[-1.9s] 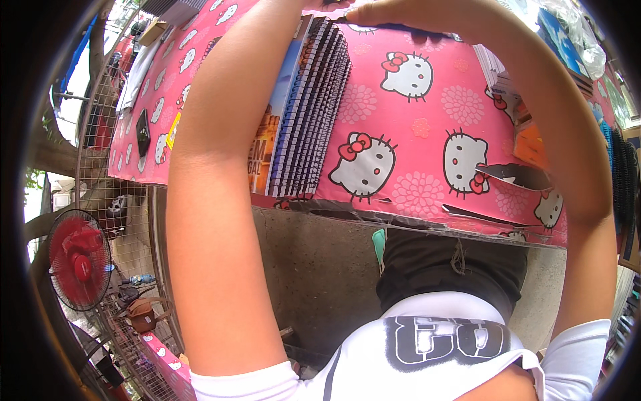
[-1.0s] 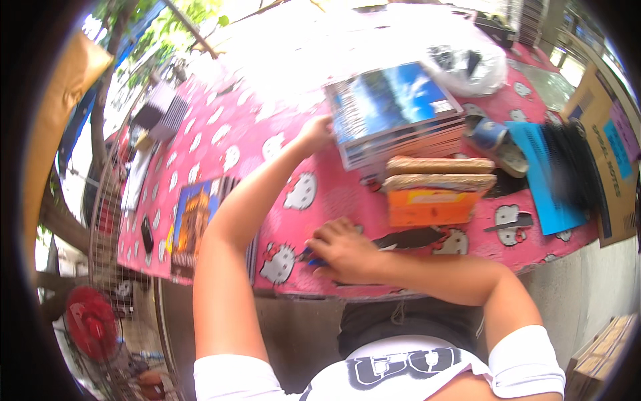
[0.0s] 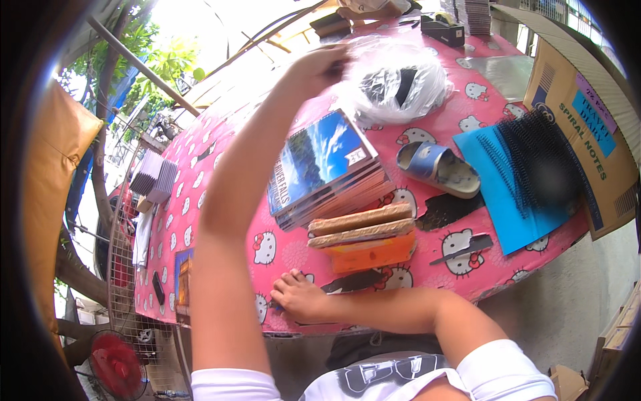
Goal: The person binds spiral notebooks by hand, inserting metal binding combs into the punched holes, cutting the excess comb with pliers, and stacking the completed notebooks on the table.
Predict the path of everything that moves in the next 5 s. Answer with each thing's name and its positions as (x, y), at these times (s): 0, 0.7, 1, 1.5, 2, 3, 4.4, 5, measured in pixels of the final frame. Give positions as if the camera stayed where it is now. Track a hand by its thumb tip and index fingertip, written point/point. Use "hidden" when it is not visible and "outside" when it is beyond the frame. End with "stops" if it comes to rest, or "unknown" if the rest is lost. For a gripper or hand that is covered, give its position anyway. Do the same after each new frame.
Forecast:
blue-handled pliers: (276, 305) (283, 300) (286, 297) (291, 293) (252, 271) (281, 258) (256, 251) (253, 261)
stack of spiral notebooks with orange tower covers: (184, 284) (184, 284) (184, 284) (184, 284) (212, 285) (232, 259) (219, 272) (216, 275)
left hand: (340, 49)/(343, 50) (358, 39)/(354, 41) (375, 67)/(362, 53) (143, 244)/(160, 251) (190, 286)/(207, 283) (189, 230)/(211, 220) (188, 279)/(210, 256) (184, 278)/(202, 255)
right hand: (285, 313)/(274, 293) (286, 303)/(271, 286) (284, 309)/(271, 295) (292, 298)/(288, 274) (239, 253)/(240, 261) (268, 232)/(265, 240) (242, 254)/(255, 236) (240, 267)/(253, 245)

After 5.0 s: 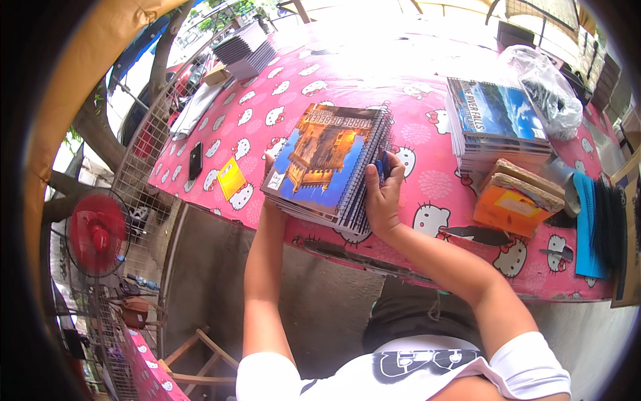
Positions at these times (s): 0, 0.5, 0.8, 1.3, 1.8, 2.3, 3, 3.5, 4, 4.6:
blue-handled pliers: (382, 168) (352, 201) (391, 158) (383, 142) (381, 145) (383, 152) (382, 156) (385, 157) (384, 161) (383, 167)
stack of spiral notebooks with orange tower covers: (327, 163) (305, 196) (306, 200) (322, 205) stops
left hand: (262, 154)/(299, 139) (241, 184)/(276, 169) (234, 128)/(249, 122) (370, 129)/(361, 138) (368, 133)/(360, 137) (368, 139)/(363, 139) (365, 145)/(361, 141) (368, 149)/(364, 144) (364, 150)/(360, 147) (369, 156)/(368, 156)
right hand: (371, 166)/(384, 154) (337, 207)/(356, 189) (381, 171)/(386, 149) (378, 156)/(378, 131) (376, 159)/(399, 142) (375, 165)/(400, 145) (374, 169)/(397, 148) (376, 170)/(400, 153) (379, 173)/(399, 155) (377, 179)/(397, 165)

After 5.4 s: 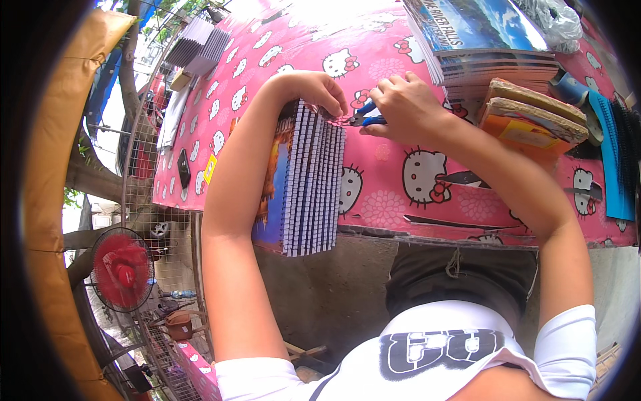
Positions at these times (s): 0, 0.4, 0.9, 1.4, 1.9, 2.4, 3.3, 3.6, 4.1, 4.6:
blue-handled pliers: (368, 114) (367, 119) (363, 120) (364, 119) (364, 120) (366, 121) (417, 161) (413, 166) (419, 161) (372, 102)
stack of spiral notebooks with orange tower covers: (297, 182) (296, 185) (294, 186) (295, 187) (293, 187) (294, 186) (544, 60) (544, 60) (544, 60) (271, 207)
bunch of black binding offcuts: hidden hidden hidden hidden hidden hidden (361, 6) outside hidden hidden
left hand: (340, 116)/(343, 115) (345, 119)/(346, 112) (348, 121)/(347, 117) (349, 119)/(352, 117) (349, 121)/(353, 118) (346, 124)/(352, 120) outside unknown
right hand: (360, 126)/(379, 103) (368, 134)/(384, 112) (365, 136)/(384, 115) (363, 132)/(377, 105) (367, 137)/(382, 111) (371, 136)/(386, 115) (401, 138)/(400, 177) (398, 145)/(397, 182) (415, 133)/(405, 159) (366, 118)/(366, 98)

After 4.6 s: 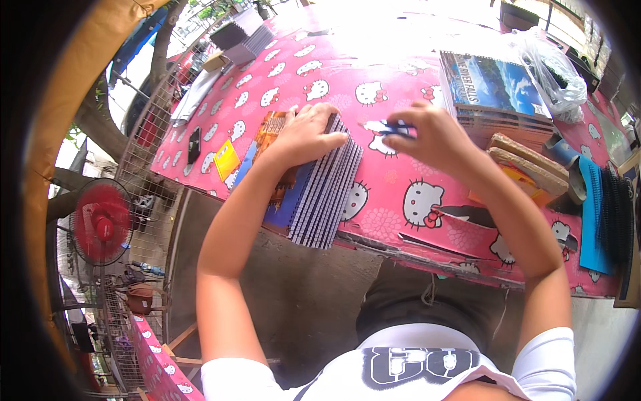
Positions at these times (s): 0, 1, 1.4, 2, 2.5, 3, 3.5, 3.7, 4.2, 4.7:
blue-handled pliers: (397, 130) (368, 117) (377, 125) (383, 140) (386, 143) (376, 133) (373, 140) (374, 141) (381, 143) (391, 147)
right hand: (389, 142)/(392, 126) (369, 127)/(375, 105) (369, 134)/(383, 120) (366, 136)/(384, 133) (369, 139)/(387, 137) (378, 144)/(385, 126) (368, 143)/(385, 143) (368, 146)/(390, 143) (377, 151)/(390, 138) (381, 161)/(391, 140)

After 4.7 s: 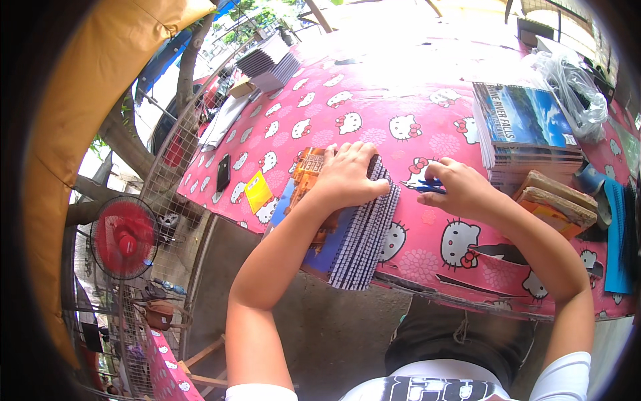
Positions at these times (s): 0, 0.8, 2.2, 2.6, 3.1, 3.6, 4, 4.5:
blue-handled pliers: (429, 186) (420, 181) (414, 181) (425, 200) (412, 188) (420, 187) (433, 196) (472, 242)
left hand: (383, 184)/(371, 153) (377, 179)/(369, 152) (380, 179)/(370, 148) (379, 177)/(371, 149) (381, 178)/(369, 144) (381, 178)/(370, 143) (391, 172)/(373, 143) (247, 108)/(260, 99)
right hand: (420, 201)/(428, 178) (419, 190)/(421, 169) (419, 187)/(421, 168) (409, 195)/(425, 195) (412, 192)/(429, 190) (421, 193)/(425, 176) (426, 210)/(441, 190) (405, 266)/(421, 218)

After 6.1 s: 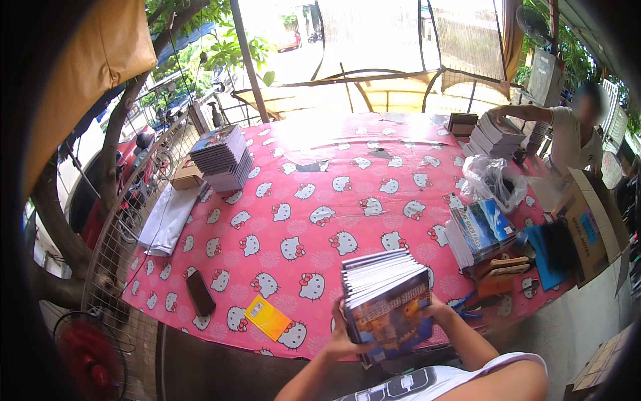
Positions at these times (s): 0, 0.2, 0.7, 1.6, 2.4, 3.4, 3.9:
stack of spiral notebooks with orange tower covers: (387, 306) (375, 300) (357, 297) (358, 295) (372, 306) (277, 213) (270, 159)
left hand: (370, 345)/(346, 300) (350, 331)/(334, 291) (378, 300)/(355, 258) (377, 298)/(350, 255) (352, 318)/(325, 274) (265, 208)/(275, 213) (261, 145)/(266, 154)
right hand: (416, 317)/(402, 286) (401, 330)/(415, 265) (527, 218)/(555, 180) (553, 186)/(568, 168) (412, 339)/(405, 266) (295, 206)/(300, 200) (282, 145)/(279, 150)

